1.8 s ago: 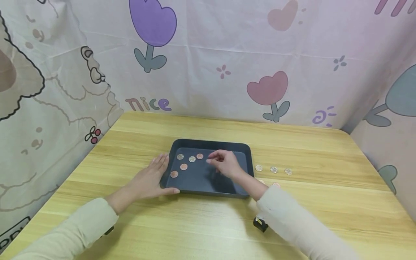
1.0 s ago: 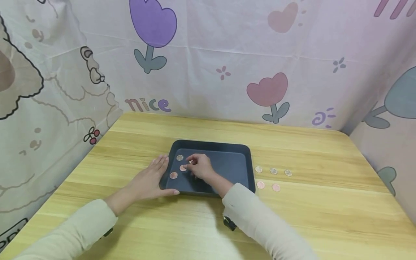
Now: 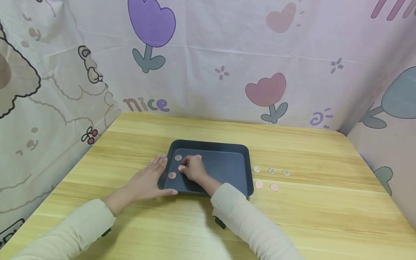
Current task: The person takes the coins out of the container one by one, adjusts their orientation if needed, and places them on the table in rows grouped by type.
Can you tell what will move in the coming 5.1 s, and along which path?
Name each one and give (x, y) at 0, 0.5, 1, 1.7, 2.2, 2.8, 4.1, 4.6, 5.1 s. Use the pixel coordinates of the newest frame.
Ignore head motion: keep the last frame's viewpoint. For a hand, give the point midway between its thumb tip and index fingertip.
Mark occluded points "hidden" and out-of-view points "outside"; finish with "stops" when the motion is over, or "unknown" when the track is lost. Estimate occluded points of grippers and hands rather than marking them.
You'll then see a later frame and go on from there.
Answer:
copper coin: (181, 168) (182, 172) (192, 173) (202, 174) (213, 173) (234, 171) (284, 187) (289, 189) (290, 190)
right hand: (175, 168) (177, 173) (189, 173) (199, 174) (211, 173) (234, 172) (284, 189) (290, 192) (291, 192)

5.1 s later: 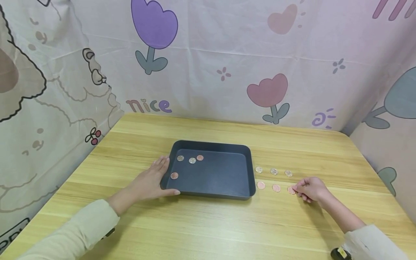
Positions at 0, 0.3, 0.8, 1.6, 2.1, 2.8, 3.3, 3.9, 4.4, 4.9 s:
right hand: (293, 192) (288, 183) (271, 171) (234, 156) (212, 158) (182, 165) (172, 170) (167, 176) (171, 179) (171, 179)

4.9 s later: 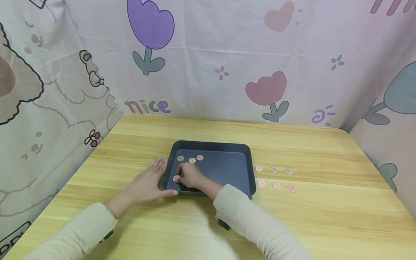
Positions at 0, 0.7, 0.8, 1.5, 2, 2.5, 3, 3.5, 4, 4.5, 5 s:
copper coin: (177, 179) (183, 182) (186, 181) (198, 180) (207, 174) (229, 168) (252, 170) (276, 173) (297, 181) (308, 189) (308, 190)
right hand: (171, 180) (179, 183) (181, 182) (196, 178) (207, 175) (229, 169) (253, 171) (277, 176) (296, 184) (310, 193) (312, 193)

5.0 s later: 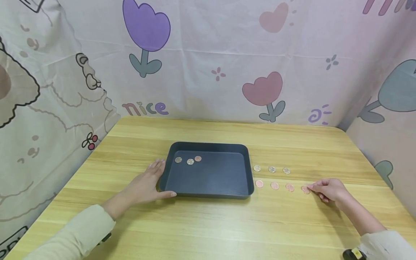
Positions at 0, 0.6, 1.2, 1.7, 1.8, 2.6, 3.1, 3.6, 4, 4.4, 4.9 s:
right hand: (309, 192) (297, 177) (271, 163) (244, 157) (238, 157) (200, 154) (186, 155) (183, 158) (184, 162) (186, 164) (189, 165)

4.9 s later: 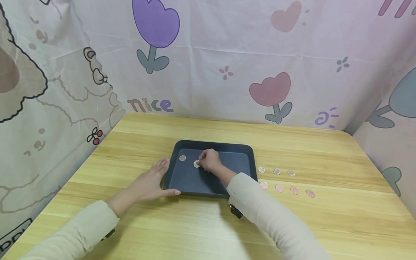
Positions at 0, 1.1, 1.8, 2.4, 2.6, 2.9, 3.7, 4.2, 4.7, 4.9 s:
silver coin: (197, 164) (210, 161) (234, 157) (258, 154) (268, 156) (282, 160) (305, 171) (307, 176) stops
right hand: (193, 164) (210, 162) (234, 157) (259, 156) (268, 157) (282, 162) (305, 175) (308, 179) (308, 176) (304, 168)

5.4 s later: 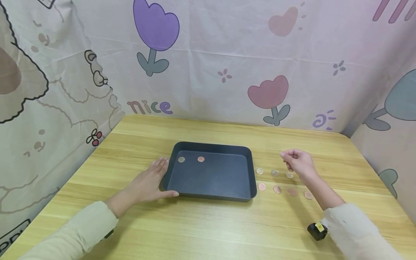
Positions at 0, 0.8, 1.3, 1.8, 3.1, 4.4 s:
dull silver coin: (181, 160) (181, 160) (181, 160) (181, 160) (181, 160) (185, 169)
right hand: (278, 157) (241, 153) (212, 154) (189, 156) (175, 159) (182, 169)

